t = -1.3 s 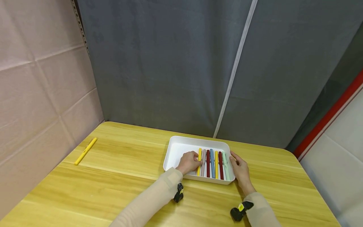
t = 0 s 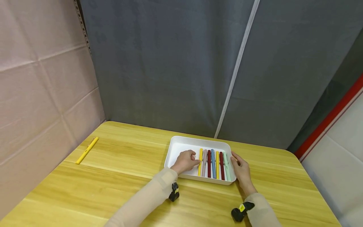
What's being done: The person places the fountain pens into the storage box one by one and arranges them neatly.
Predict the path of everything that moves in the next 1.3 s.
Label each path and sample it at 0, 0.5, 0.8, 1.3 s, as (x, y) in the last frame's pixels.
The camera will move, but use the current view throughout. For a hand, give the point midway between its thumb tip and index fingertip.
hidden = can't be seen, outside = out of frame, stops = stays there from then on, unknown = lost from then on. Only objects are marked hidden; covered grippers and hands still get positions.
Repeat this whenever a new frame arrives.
left hand: (198, 159) (196, 157) (194, 155) (188, 151)

